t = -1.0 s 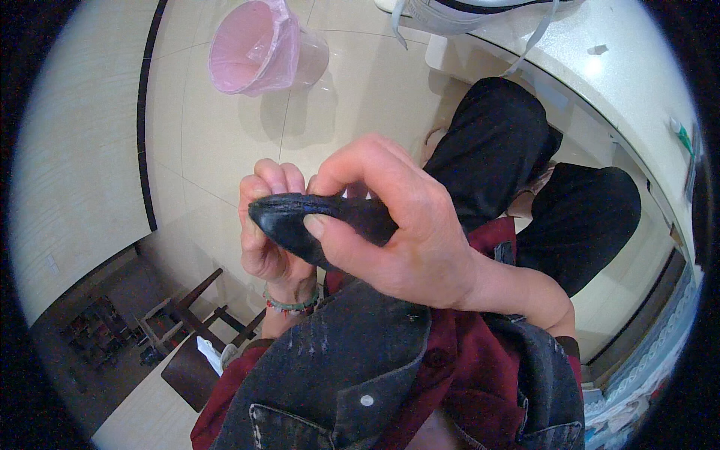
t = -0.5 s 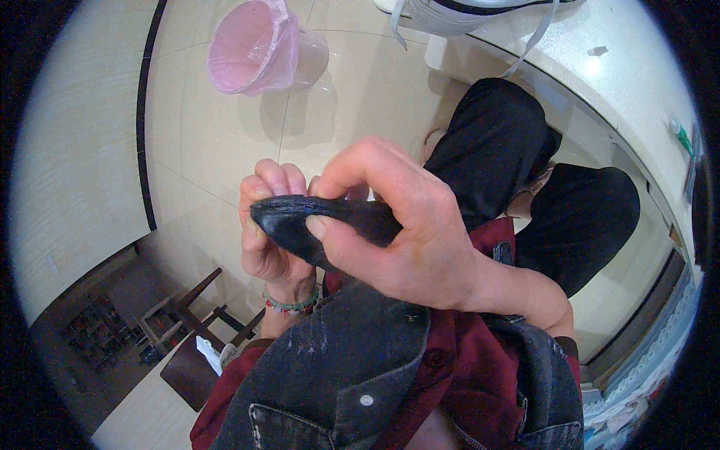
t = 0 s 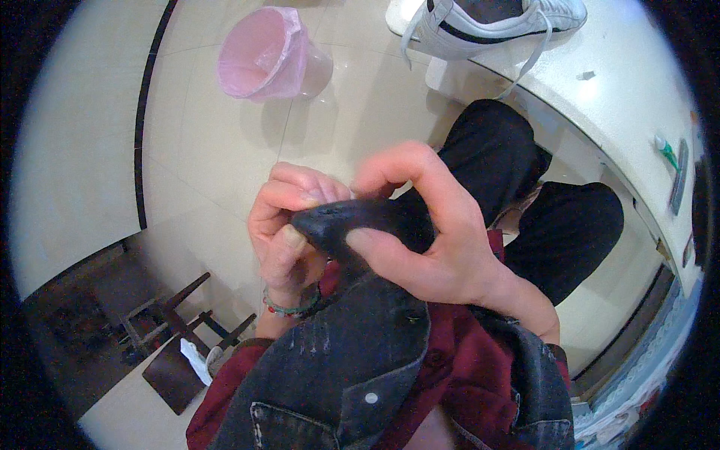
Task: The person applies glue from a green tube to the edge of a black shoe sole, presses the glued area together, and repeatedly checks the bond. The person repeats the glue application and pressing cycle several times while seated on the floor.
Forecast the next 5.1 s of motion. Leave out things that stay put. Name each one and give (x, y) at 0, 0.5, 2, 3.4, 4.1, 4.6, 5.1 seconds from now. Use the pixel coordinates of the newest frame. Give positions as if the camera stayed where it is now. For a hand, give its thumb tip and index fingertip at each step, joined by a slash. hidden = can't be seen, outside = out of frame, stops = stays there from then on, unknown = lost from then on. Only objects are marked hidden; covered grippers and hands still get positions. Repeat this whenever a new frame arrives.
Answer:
black pointed-toe shoe: (360, 223) (396, 293) (483, 303) (479, 306) (475, 301) stops
left hand: (296, 238)/(307, 210) (361, 310)/(376, 266) (492, 313)/(517, 293) (485, 310)/(502, 298) (479, 308)/(497, 290) stops
right hand: (360, 234)/(366, 191) (409, 300)/(430, 268) (508, 313)/(527, 287) (498, 315)/(522, 294) (497, 312)/(517, 289) (493, 313)/(515, 292) (492, 316)/(515, 284)

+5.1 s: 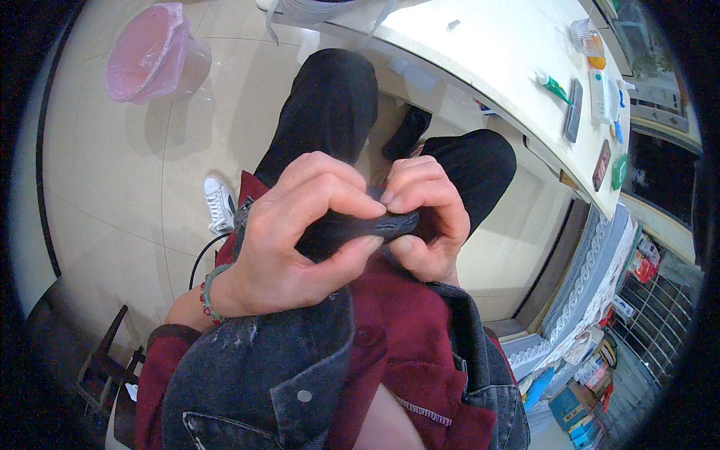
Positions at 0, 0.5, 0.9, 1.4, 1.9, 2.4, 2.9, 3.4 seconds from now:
right hand: (379, 245)/(391, 204) (387, 246)/(401, 193) (379, 244)/(392, 204) (376, 236)/(389, 207) (375, 236)/(388, 210) (374, 240)/(387, 211) (377, 238)/(388, 205) (374, 248)/(389, 194)

